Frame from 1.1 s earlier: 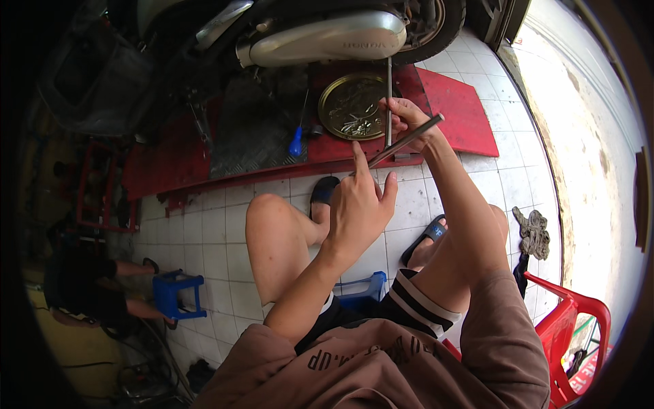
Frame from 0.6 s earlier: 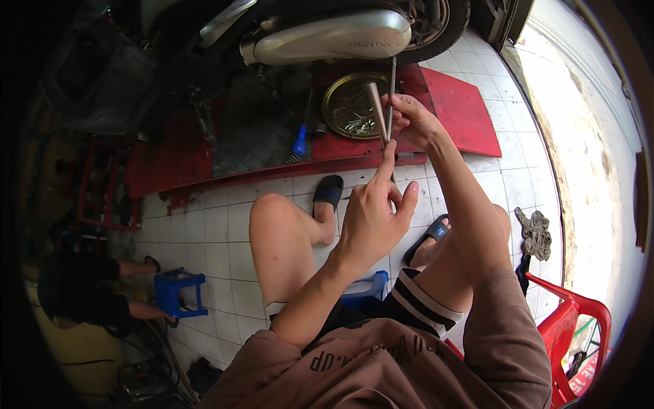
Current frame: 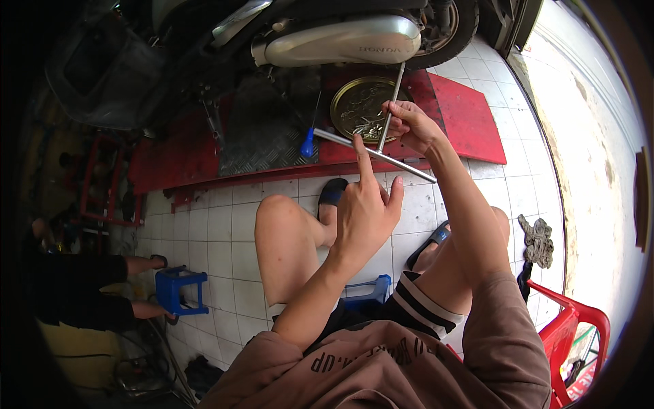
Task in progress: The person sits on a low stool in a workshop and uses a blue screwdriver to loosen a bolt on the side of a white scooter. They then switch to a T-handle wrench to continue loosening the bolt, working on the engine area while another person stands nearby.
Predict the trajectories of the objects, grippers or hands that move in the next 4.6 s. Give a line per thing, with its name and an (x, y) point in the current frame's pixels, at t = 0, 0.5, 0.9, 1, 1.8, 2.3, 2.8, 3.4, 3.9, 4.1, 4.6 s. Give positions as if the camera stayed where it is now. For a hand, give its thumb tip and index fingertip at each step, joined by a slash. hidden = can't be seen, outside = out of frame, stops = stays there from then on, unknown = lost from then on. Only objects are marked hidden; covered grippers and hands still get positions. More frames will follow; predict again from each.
metal T-handle wrench: (387, 125) (408, 126) (437, 143) (456, 144) (433, 151) (372, 136) (360, 132) (334, 133) stops
left hand: (397, 183)/(354, 141) (404, 257)/(390, 255) (383, 125)/(385, 124) (395, 83)/(396, 83) (377, 126)/(375, 123) (387, 176)/(373, 182) (383, 161)/(366, 183) (368, 186)/(360, 146) (346, 194)/(313, 163) (364, 208)/(340, 162) (353, 200)/(325, 163)
right hand: (392, 101)/(384, 110) (405, 95)/(405, 111) (443, 114)/(443, 133) (461, 114)/(460, 132) (426, 121)/(432, 138) (365, 110)/(370, 124) (351, 101)/(357, 118) (341, 140)/(338, 151) (338, 130)/(336, 140) (340, 123)/(336, 134) (340, 116)/(337, 130)

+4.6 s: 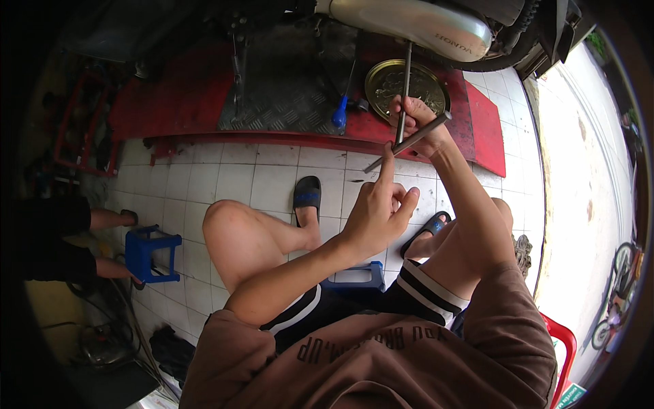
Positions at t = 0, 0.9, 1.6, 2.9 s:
left hand: (413, 192)/(386, 143) (425, 198)/(394, 133) (421, 193)/(386, 136) (425, 269)/(410, 271)
right hand: (409, 97)/(398, 110) (407, 92)/(398, 100) (409, 89)/(400, 97) (418, 75)/(409, 87)

